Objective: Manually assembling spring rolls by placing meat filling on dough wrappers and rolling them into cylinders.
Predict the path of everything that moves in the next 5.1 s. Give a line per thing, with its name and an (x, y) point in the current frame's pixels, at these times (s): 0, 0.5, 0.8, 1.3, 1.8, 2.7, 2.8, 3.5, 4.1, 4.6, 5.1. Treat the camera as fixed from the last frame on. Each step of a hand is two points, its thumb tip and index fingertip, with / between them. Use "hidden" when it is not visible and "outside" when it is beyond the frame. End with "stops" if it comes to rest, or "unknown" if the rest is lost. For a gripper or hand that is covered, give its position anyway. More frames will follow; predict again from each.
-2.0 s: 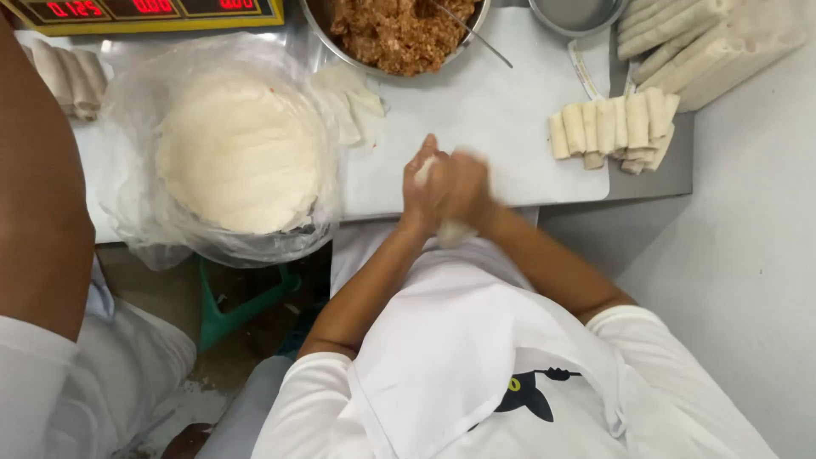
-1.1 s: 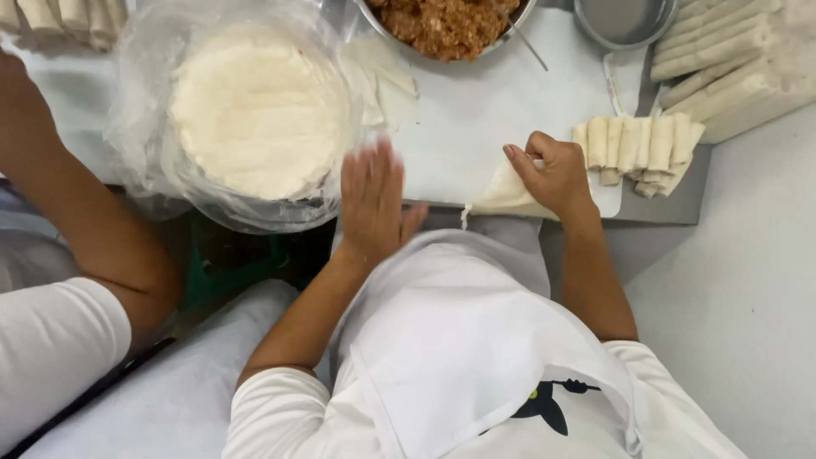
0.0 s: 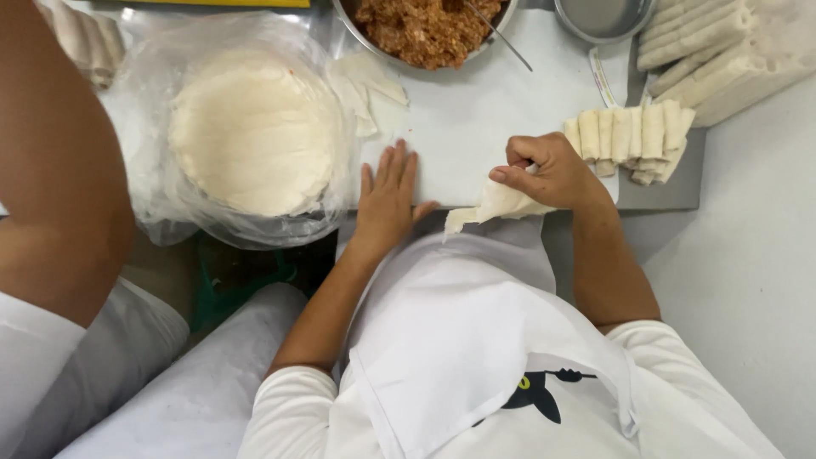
thin bunch of dough wrappers: (507, 200) (510, 197) (510, 198) (519, 182) (479, 167) (489, 146) (495, 154) (502, 149) (501, 163) (521, 178) (488, 199)
left hand: (437, 206)/(413, 155) (443, 206)/(423, 158) (467, 193)/(476, 155) (473, 188)/(473, 169) (432, 170)/(431, 149) (473, 179)/(461, 164) (453, 185)/(448, 169) (409, 161)/(409, 154) (410, 149)/(415, 146) (435, 156)/(431, 148) (484, 181)/(484, 174)
right hand: (492, 173)/(521, 177) (492, 170)/(523, 175) (484, 176)/(515, 174) (477, 175)/(488, 165) (494, 159)/(490, 155) (476, 170)/(480, 156) (508, 156)/(514, 139) (519, 132)/(519, 120) (536, 134)/(539, 132) (586, 130)/(586, 134) (489, 204)/(502, 147)

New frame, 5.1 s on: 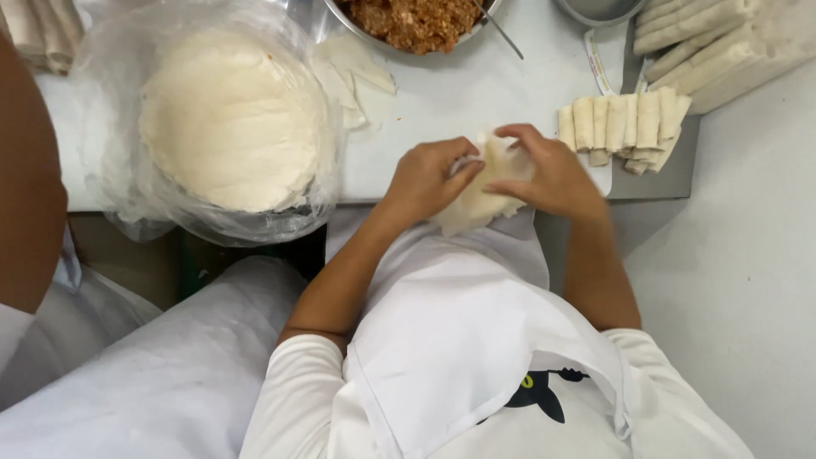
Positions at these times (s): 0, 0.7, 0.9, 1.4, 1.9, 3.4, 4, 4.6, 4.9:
thin bunch of dough wrappers: (482, 189) (483, 195) (483, 175) (504, 162) (660, 95) (259, 89) stops
spring roll wrapper with filling: hidden hidden hidden (444, 153) (298, 126) (460, 116) (457, 127) stops
metal fork: (500, 31) (500, 31) (500, 31) (500, 31) (500, 31) (500, 31) (500, 31) (500, 31) outside
left hand: (477, 169)/(478, 162) (484, 172)/(475, 168) (447, 142)/(436, 142) (427, 127)/(426, 128) (224, 119)/(226, 129) (427, 201)/(439, 182) (412, 159)/(413, 144) (435, 150)/(449, 124) outside
right hand: (483, 193)/(497, 133) (485, 194)/(502, 142) (518, 150)/(527, 149) (573, 121)/(559, 122) (808, 74)/(783, 61) (512, 168)/(501, 162) (465, 87)/(477, 60) (487, 37)/(499, 10) (501, 23)/(490, 2)

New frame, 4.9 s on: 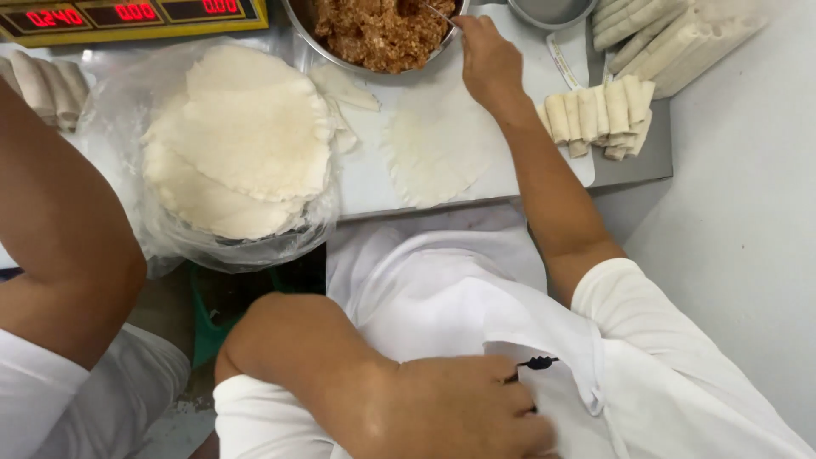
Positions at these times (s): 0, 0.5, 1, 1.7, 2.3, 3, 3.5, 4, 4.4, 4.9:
spring roll wrapper with filling: (437, 144) (437, 144) (437, 144) (437, 144) (437, 144) (437, 144) (437, 144) (444, 113) (446, 122) (458, 119)
metal fork: (442, 15) outside (458, 5) (455, 30) (479, 161) (477, 115) (508, 34) stops
left hand: (521, 447)/(543, 443) (423, 180)/(430, 171) (422, 177)/(424, 170) (422, 178)/(425, 171) (443, 192)/(430, 141) (428, 190)/(414, 161) (422, 203)/(424, 179) (428, 160)/(428, 146) (420, 173)/(421, 158) (429, 171)/(435, 159)
right hand: (469, 34)/(457, 17) (511, 18)/outside unknown

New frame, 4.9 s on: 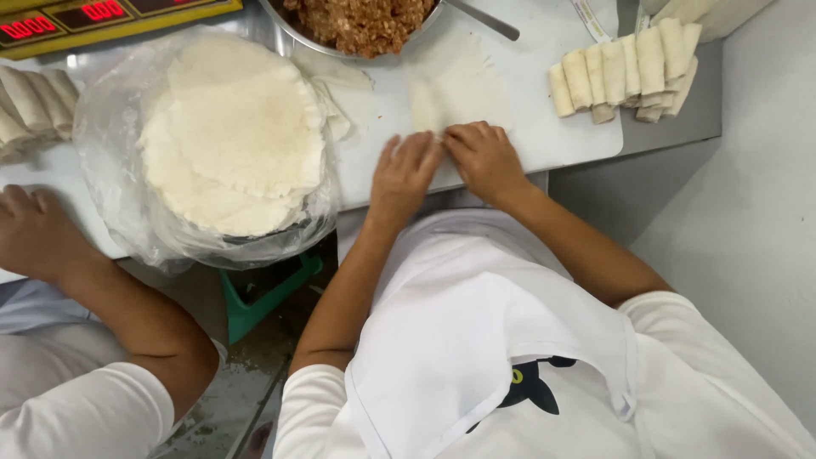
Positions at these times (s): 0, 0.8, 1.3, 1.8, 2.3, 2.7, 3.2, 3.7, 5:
spring roll wrapper with filling: (453, 96) (447, 118) (448, 132) (448, 128) (447, 115) (450, 110) (447, 118) stops
left hand: (429, 153)/(433, 139) (440, 170)/(446, 153) (431, 183)/(451, 169) (431, 187)/(449, 163) (437, 158)/(434, 144) (441, 137)/(441, 132) (442, 153)/(443, 148) (437, 147)/(442, 131) (431, 152)/(445, 135)
right hand: (453, 153)/(440, 136) (457, 168)/(449, 140) (450, 109)/(448, 51) (460, 112)/(464, 64) (452, 158)/(453, 147) (445, 133)/(444, 117) (443, 158)/(443, 143) (452, 150)/(450, 132) (459, 95)/(469, 42)

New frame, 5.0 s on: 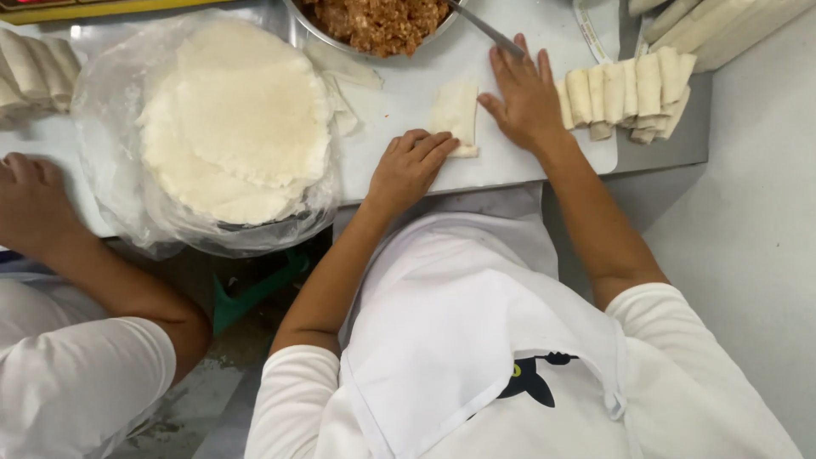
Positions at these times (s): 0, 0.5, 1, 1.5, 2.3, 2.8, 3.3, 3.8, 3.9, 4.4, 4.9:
thin bunch of dough wrappers: (252, 105) (252, 105) (252, 105) (252, 105) (252, 105) (252, 105) (255, 112) (490, 192) (487, 184) (462, 167) (460, 142)
spring roll wrapper with filling: (455, 124) (455, 126) (457, 122) (457, 114) (467, 102) (465, 155) (634, 81) stops
left hand: (439, 159)/(454, 143) (444, 158)/(451, 142) (447, 148)/(451, 135) (447, 138)/(450, 125) (455, 112)/(458, 84) (455, 167)/(454, 156) (314, 162)/(296, 137) (436, 151)/(444, 146) (418, 149)/(424, 143) (442, 172)/(432, 141) (433, 162)/(437, 138)
right hand: (471, 107)/(483, 58) (457, 162)/(455, 137) (457, 153)/(456, 140) (460, 135)/(459, 125) (461, 114)/(463, 76) (466, 170)/(465, 152) (610, 84)/(642, 73) (477, 144)/(489, 88) (506, 121)/(513, 94) (460, 174)/(471, 169) (503, 121)/(508, 119)

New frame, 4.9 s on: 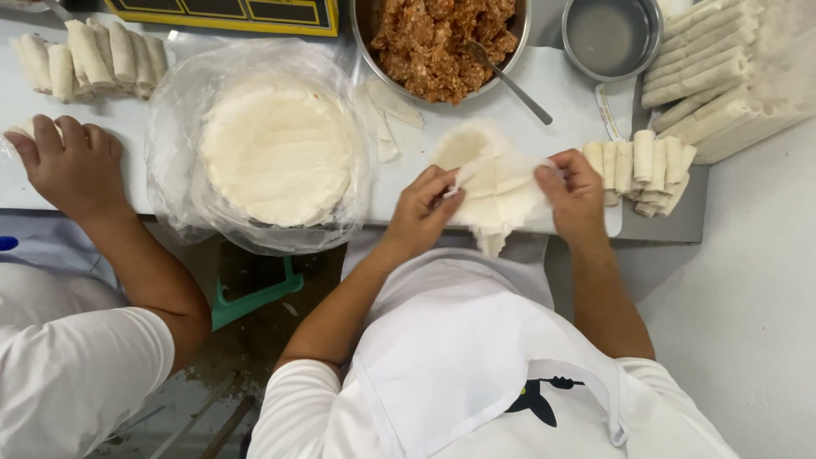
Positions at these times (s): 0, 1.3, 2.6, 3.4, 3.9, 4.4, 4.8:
thin bunch of dough wrappers: (488, 185) (509, 197) (284, 149) stops
single translucent dough wrapper: hidden hidden (497, 189) (503, 201) (487, 178) (488, 157) (498, 208)
single pale dough wrapper: hidden hidden hidden hidden (463, 178) (337, 138) (283, 143)
left hand: (464, 197)/(470, 177) (461, 204)/(468, 203) (260, 157)/(225, 135) (481, 202)/(479, 191) (456, 167)/(458, 162) (264, 153)/(262, 143) (452, 197)/(439, 137)
right hand: (530, 172)/(535, 172) (540, 172)/(543, 175) (548, 176)/(554, 172) (522, 199)/(531, 205) (507, 180)/(506, 162) (545, 158)/(545, 151) (511, 211)/(507, 212)

